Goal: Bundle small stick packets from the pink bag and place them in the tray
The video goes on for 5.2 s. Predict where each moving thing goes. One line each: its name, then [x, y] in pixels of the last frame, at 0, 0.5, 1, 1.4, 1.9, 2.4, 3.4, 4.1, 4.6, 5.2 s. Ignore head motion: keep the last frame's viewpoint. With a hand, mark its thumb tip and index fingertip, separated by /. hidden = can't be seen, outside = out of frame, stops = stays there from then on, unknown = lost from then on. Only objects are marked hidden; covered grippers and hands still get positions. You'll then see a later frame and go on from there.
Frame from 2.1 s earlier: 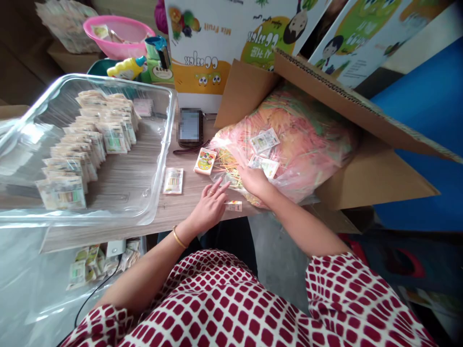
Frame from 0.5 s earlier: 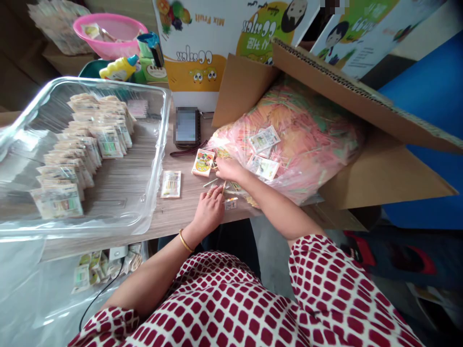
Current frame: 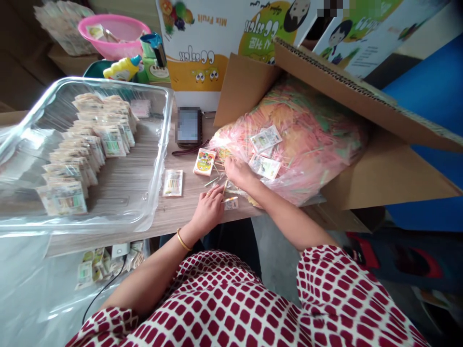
small clear printed pouch: [230, 203] [228, 206] [228, 205] [199, 194] [208, 184] [197, 188] [208, 188] [217, 191] [218, 189] [221, 187]
bunch of thin candy sticks: hidden hidden [219, 174] [212, 174] [229, 172] [261, 211] [233, 179] [244, 171] [239, 171] [236, 174]
left hand: [221, 202]/[226, 201] [221, 205]/[224, 206] [219, 207]/[225, 206] [200, 201]/[202, 200] [206, 187]/[209, 188] [198, 191]/[196, 194] [209, 195]/[209, 194] [211, 196]/[216, 194] [214, 193]/[218, 192] [218, 193]/[222, 192]
right hand: [230, 165]/[227, 163] [218, 169]/[218, 164] [220, 172]/[219, 168] [210, 180]/[209, 174] [222, 173]/[227, 175] [259, 212]/[257, 209] [224, 180]/[224, 182] [248, 158]/[242, 177] [237, 159]/[227, 176] [231, 162]/[220, 174]

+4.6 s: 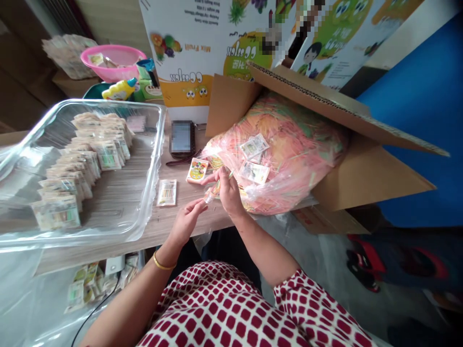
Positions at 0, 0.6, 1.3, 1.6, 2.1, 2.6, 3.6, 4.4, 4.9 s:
bunch of thin candy sticks: [226, 177] [225, 180] [222, 185] [222, 186] [222, 187] [217, 191] [216, 186] [214, 191] [211, 196]
left hand: [205, 200]/[210, 199] [210, 199]/[214, 198] [211, 201]/[216, 199] [212, 202]/[215, 199] [213, 203]/[216, 200] [211, 199]/[216, 197] [209, 191]/[215, 190] stops
right hand: [224, 166]/[216, 182] [220, 169]/[210, 181] [221, 169]/[219, 179] [222, 170]/[220, 179] [224, 168]/[217, 177] [217, 180]/[211, 188] [227, 158]/[217, 173] [213, 176]/[202, 174] [210, 181]/[202, 174]

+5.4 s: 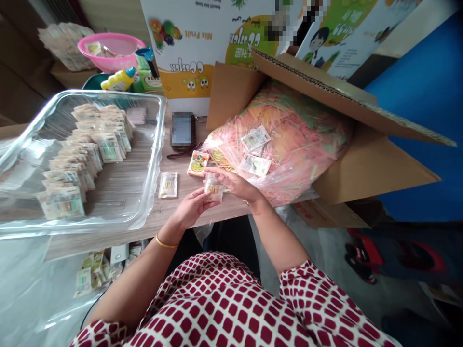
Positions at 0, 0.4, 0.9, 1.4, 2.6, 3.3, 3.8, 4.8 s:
small clear printed pouch: [213, 186] [196, 185] [206, 191] [207, 191] [167, 181] stops
small clear printed pouch: hidden hidden hidden [255, 166] [252, 155] [215, 179] [185, 198] [191, 201]
bunch of thin candy sticks: [213, 189] [196, 189] [206, 194] [207, 194] [167, 184] hidden hidden hidden
left hand: [212, 192]/[217, 187] [193, 188]/[198, 185] [200, 194]/[208, 191] [202, 193]/[209, 191] [191, 206]/[182, 192] [185, 199]/[184, 184] [188, 198]/[192, 196] [189, 201]/[195, 199]
right hand: [214, 175]/[202, 172] [215, 197]/[221, 195] [220, 169]/[218, 164] [209, 181]/[198, 171] [244, 146]/[241, 148] unknown

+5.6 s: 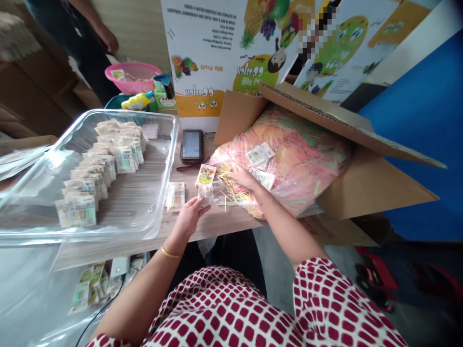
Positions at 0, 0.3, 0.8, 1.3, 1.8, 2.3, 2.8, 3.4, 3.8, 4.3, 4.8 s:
small clear printed pouch: [205, 195] [202, 195] [203, 194] [215, 198] [212, 197] [209, 200] [208, 199] [217, 201] [217, 202] [216, 200] [214, 197]
bunch of thin candy sticks: hidden hidden [229, 171] [229, 182] [230, 180] [228, 186] [232, 182] [232, 181] [224, 190] [220, 194] [216, 195]
left hand: [206, 196]/[207, 197] [202, 194]/[205, 195] [203, 196]/[205, 197] [208, 201]/[210, 198] [207, 202]/[211, 202] [201, 203]/[204, 203] [202, 203]/[206, 203] [211, 205]/[215, 204] [212, 205]/[217, 204] [210, 203]/[216, 201] [210, 196]/[216, 194]
right hand: [228, 173]/[226, 167] [232, 177]/[231, 171] [229, 172]/[228, 170] [223, 187]/[224, 188] [223, 186]/[223, 187] [226, 192]/[227, 187] [229, 177]/[230, 185] [240, 161]/[235, 179] [231, 174]/[223, 192] [225, 173]/[215, 189] [217, 176]/[206, 183]

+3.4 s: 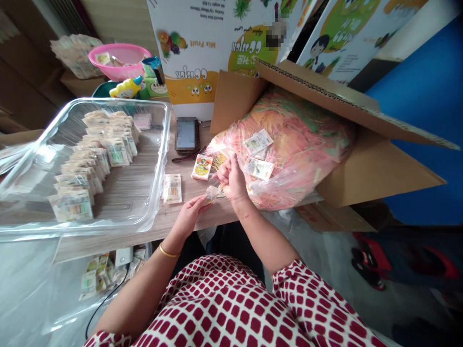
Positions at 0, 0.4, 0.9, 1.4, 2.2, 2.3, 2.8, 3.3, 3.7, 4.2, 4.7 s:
small clear printed pouch: [213, 192] [214, 194] [212, 191] [211, 188] [213, 188] [212, 187] [208, 185] [206, 191] [205, 200] [184, 185] [175, 185]
bunch of thin candy sticks: [227, 172] [218, 181] [215, 185] [211, 187] [212, 190] [211, 189] [208, 188] [205, 194] [203, 202] [182, 187] [172, 186]
left hand: [207, 197]/[212, 196] [208, 197]/[213, 195] [206, 194]/[212, 192] [206, 188]/[212, 185] [214, 192]/[217, 189] [211, 191]/[215, 188] [209, 196]/[213, 192] [209, 200]/[212, 195] [206, 203]/[209, 199] [192, 212]/[193, 203] [194, 205]/[188, 192]
right hand: [235, 150]/[230, 169] [226, 164]/[218, 183] [219, 163]/[210, 180] [211, 166]/[201, 174] [220, 160]/[212, 159] [223, 158]/[222, 147] [209, 174]/[203, 169] [206, 186]/[198, 180] [200, 192]/[197, 193] [182, 175]/[183, 177] [199, 140]/[195, 138]

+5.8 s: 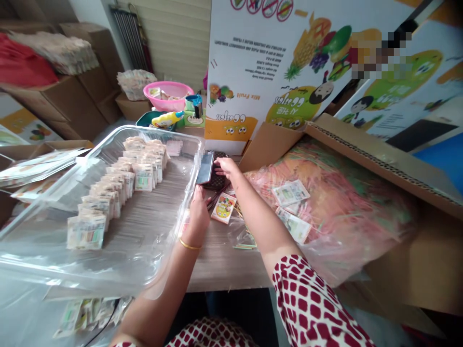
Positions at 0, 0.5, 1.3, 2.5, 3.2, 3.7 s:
black smartphone: [205, 169] [204, 168] [225, 238] [232, 273] [234, 274] [223, 264]
left hand: [199, 185]/[206, 180] [199, 188]/[203, 182] [211, 235]/[236, 239] [209, 260]/[245, 271] [213, 265]/[249, 275] [204, 256]/[238, 254]
right hand: [217, 159]/[213, 163] [209, 164]/[208, 165] [246, 238]/[244, 219] [272, 294]/[255, 258] [267, 292]/[257, 254] outside/[219, 312]

